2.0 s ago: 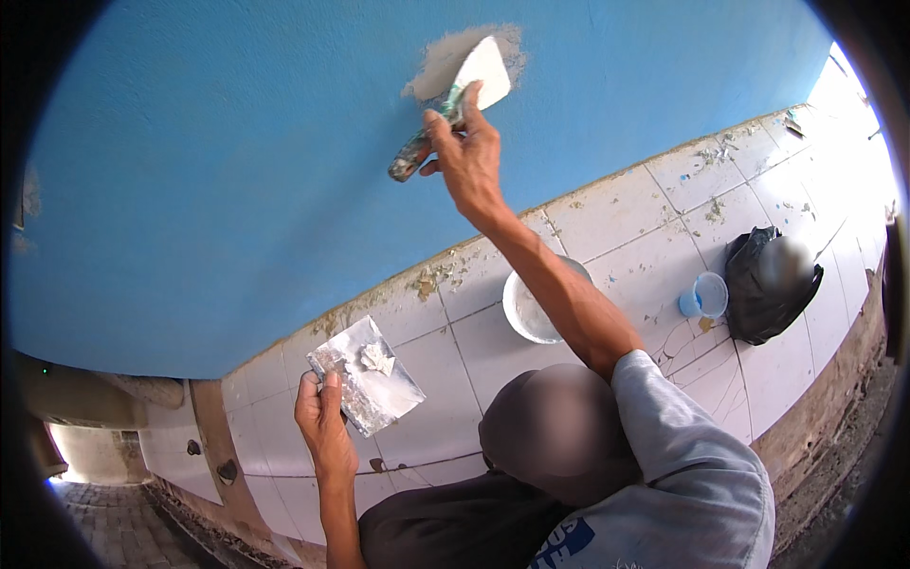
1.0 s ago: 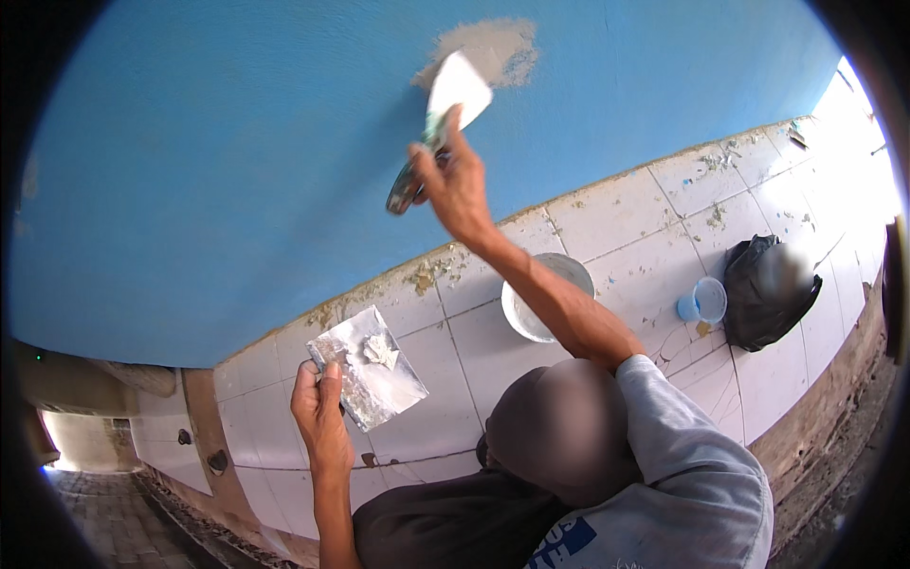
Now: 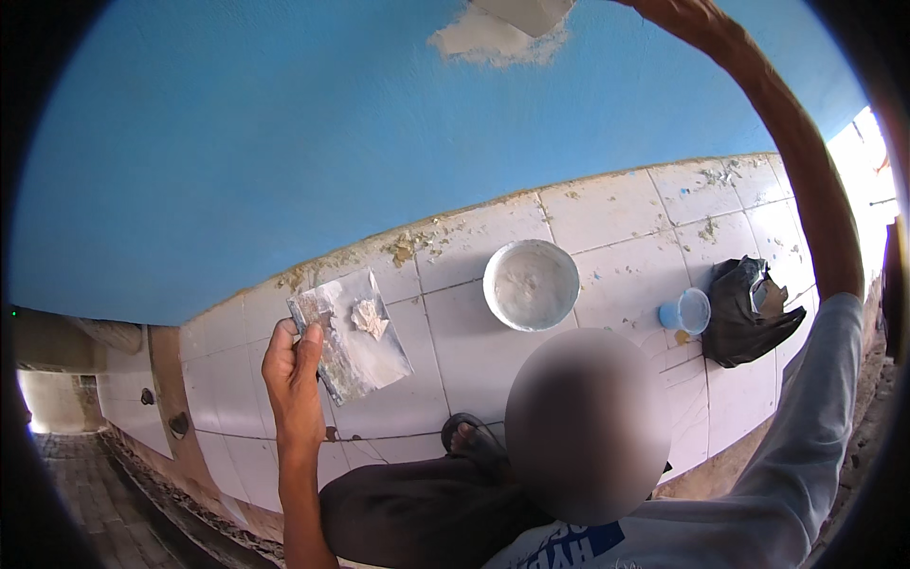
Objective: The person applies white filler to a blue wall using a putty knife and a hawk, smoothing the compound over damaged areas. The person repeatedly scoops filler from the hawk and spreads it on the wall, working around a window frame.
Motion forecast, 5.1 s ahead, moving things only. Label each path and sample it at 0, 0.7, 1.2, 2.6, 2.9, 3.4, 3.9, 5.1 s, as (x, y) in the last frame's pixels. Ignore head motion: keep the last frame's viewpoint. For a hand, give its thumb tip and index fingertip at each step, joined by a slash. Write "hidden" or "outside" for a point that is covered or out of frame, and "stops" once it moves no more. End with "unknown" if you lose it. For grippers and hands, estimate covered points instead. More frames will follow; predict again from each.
putty knife with green handle: (540, 11) (535, 17) (531, 21) (598, 59) (493, 70) (439, 134) (529, 79) (504, 293)
square metal hawk plate with filler: (351, 336) (354, 335) (352, 340) (352, 341) (348, 345) (350, 343) (352, 344) (376, 352)
left hand: (314, 329)/(323, 323) (314, 332)/(322, 325) (313, 331)/(322, 325) (317, 331)/(324, 325) (314, 337)/(321, 329) (313, 336)/(320, 328) (317, 335)/(324, 330) (343, 336)/(349, 336)
right hand: outside outside (542, 49)/(525, 1) (586, 63)/(604, 43) (464, 85)/(509, 51) (461, 179)/(447, 132) (507, 107)/(540, 68) (519, 304)/(509, 305)

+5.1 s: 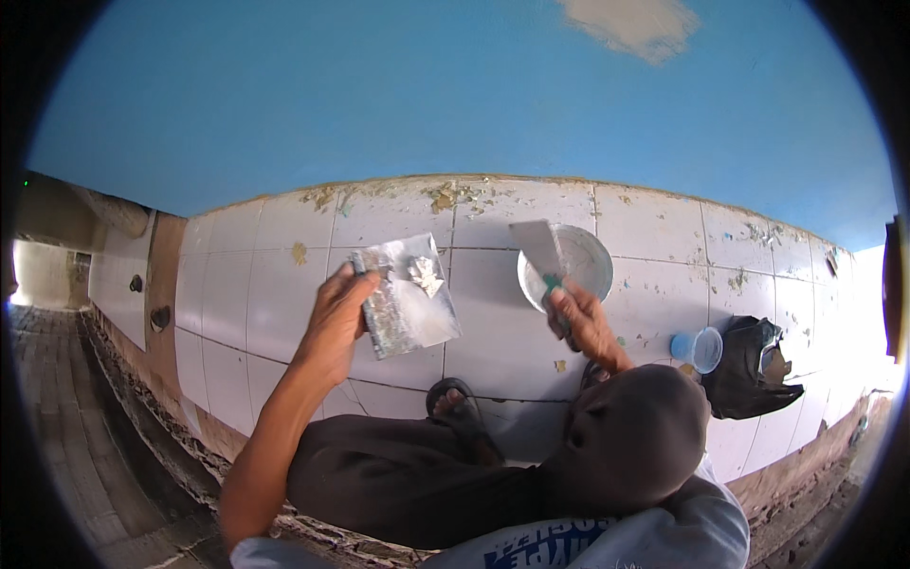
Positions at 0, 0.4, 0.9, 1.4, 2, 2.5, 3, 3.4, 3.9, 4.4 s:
putty knife with green handle: (549, 273) (494, 299) (539, 281) (550, 266) (544, 271) (554, 264) (559, 261) (582, 255) (614, 249) (625, 197)
square metal hawk plate with filler: (407, 294) (437, 286) (451, 279) (472, 267) (479, 265) (482, 258) (494, 257) (496, 243) (462, 182) (476, 177)
left hand: (378, 268)/(381, 269) (416, 264)/(425, 255) (421, 256)/(433, 245) (442, 241)/(452, 231) (456, 237)/(467, 225) (456, 230)/(469, 219) (468, 228)/(478, 217) (458, 221)/(465, 213) (439, 189)/(434, 196) (448, 178)/(443, 198)
right hand: (562, 290)/(549, 287) (506, 325)/(496, 277) (533, 318)/(537, 266) (552, 307)/(558, 256) (549, 307)/(551, 258) (557, 302)/(561, 254) (564, 297)/(567, 249) (579, 285)/(571, 252) (624, 271)/(605, 273) (656, 238)/(621, 195)

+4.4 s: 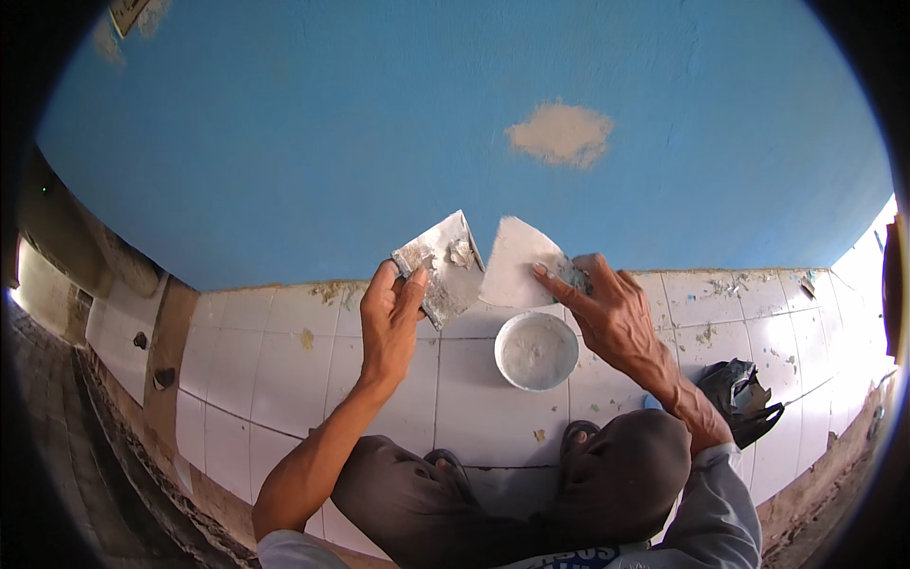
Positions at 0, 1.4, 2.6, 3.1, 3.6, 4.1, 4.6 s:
putty knife with green handle: (546, 272) (759, 37) hidden hidden outside outside hidden
square metal hawk plate with filler: (441, 269) (465, 26) (477, 1) outside (471, 2) (473, 2) hidden
left hand: (423, 270)/(420, 283) (433, 6)/(427, 29) outside outside outside outside unknown
right hand: (578, 298)/(539, 270) (770, 39)/(744, 36) unknown

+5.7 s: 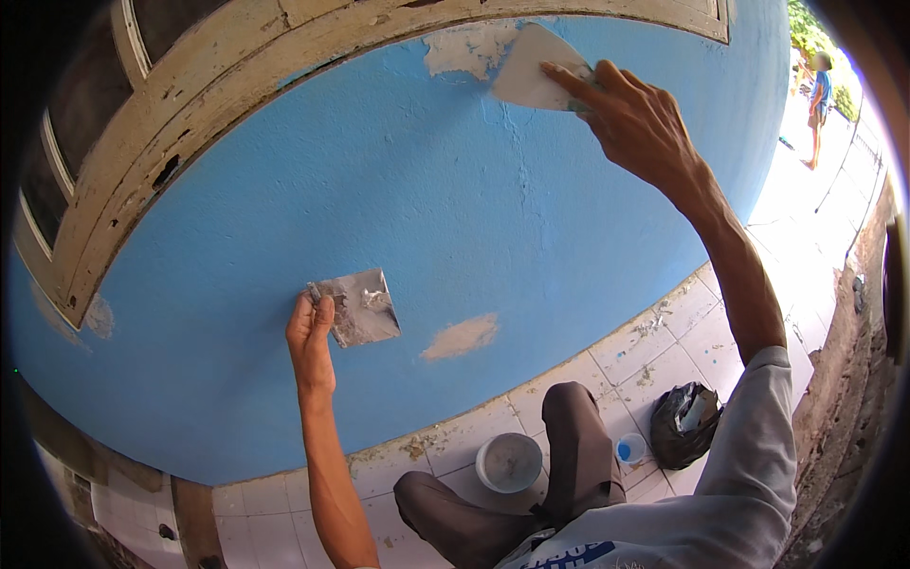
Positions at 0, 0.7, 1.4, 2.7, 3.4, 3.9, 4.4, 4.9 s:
putty knife with green handle: (566, 80) (441, 114) (517, 111) (480, 181) (463, 94) (560, 88) (469, 88) (586, 81)
right hand: (586, 106)/(555, 73) (429, 148)/(430, 93) (495, 113)/(517, 81) (483, 216)/(467, 163) (497, 112)/(446, 91) (580, 115)/(546, 84) (505, 106)/(452, 85) (597, 107)/(574, 72)

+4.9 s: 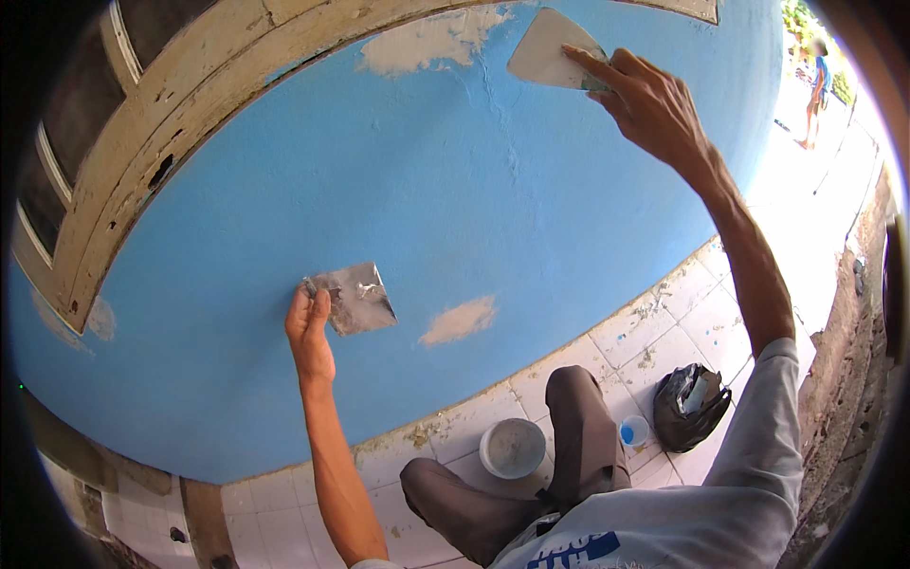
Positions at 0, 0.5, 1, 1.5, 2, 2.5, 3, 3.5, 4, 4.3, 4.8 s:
putty knife with green handle: (577, 63) (537, 67) (598, 81) (562, 145) (460, 311) (524, 324) (498, 368) (493, 333) (503, 372) (587, 245) (538, 66)
square metal hawk plate with filler: (353, 299) (354, 299) (353, 298) (355, 295) (405, 322) (374, 340) (428, 353) (423, 368) (432, 354) (401, 353) (360, 278)
left hand: (322, 289)/(331, 290) (323, 288)/(332, 298) (322, 289)/(332, 297) (321, 282)/(331, 287) (369, 309)/(379, 303) (348, 353)/(354, 346) (419, 376)/(418, 365) (379, 362)/(388, 363) (416, 384)/(414, 376) (378, 362)/(380, 367) (333, 266)/(342, 276)
right hand: (590, 88)/(565, 54) (525, 101)/(530, 54) (591, 88)/(598, 60) (565, 161)/(558, 128) (486, 338)/(457, 302) (548, 328)/(522, 342) (525, 353)/(513, 383) (514, 357)/(489, 330) (533, 370)/(523, 395) (618, 268)/(578, 281) (527, 99)/(536, 49)

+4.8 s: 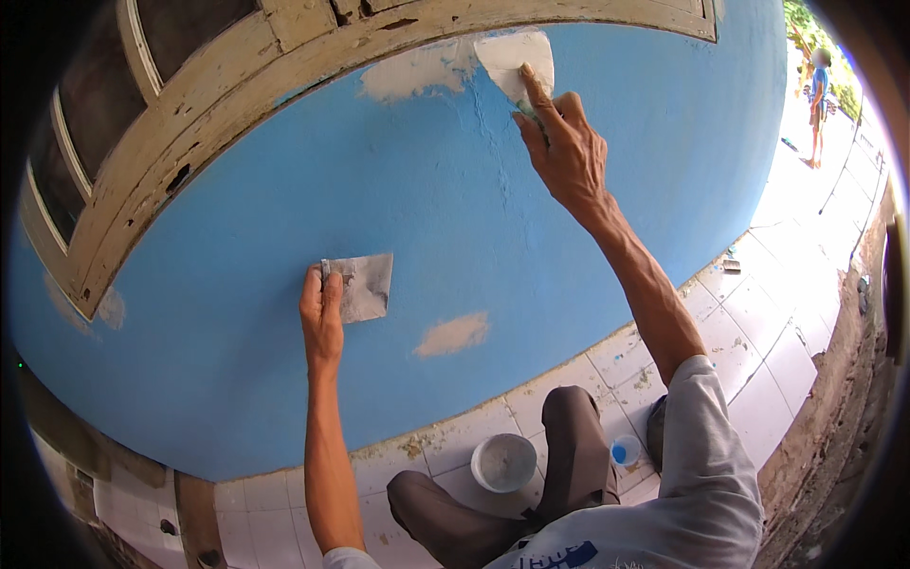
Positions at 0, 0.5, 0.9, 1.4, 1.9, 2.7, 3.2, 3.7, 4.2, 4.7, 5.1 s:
putty knife with green handle: (528, 91) (549, 148) (576, 96) (558, 91) (555, 99) (585, 114) (510, 104) (534, 102) (556, 95) (544, 102) (545, 128)
right hand: (517, 122)/(525, 74) (546, 179)/(547, 132) (565, 107)/(573, 74) (543, 92)/(554, 69) (550, 118)/(552, 82) (575, 116)/(582, 94) (501, 118)/(511, 83) (521, 110)/(530, 83) (561, 126)/(551, 87) (553, 136)/(541, 99) (553, 160)/(540, 125)

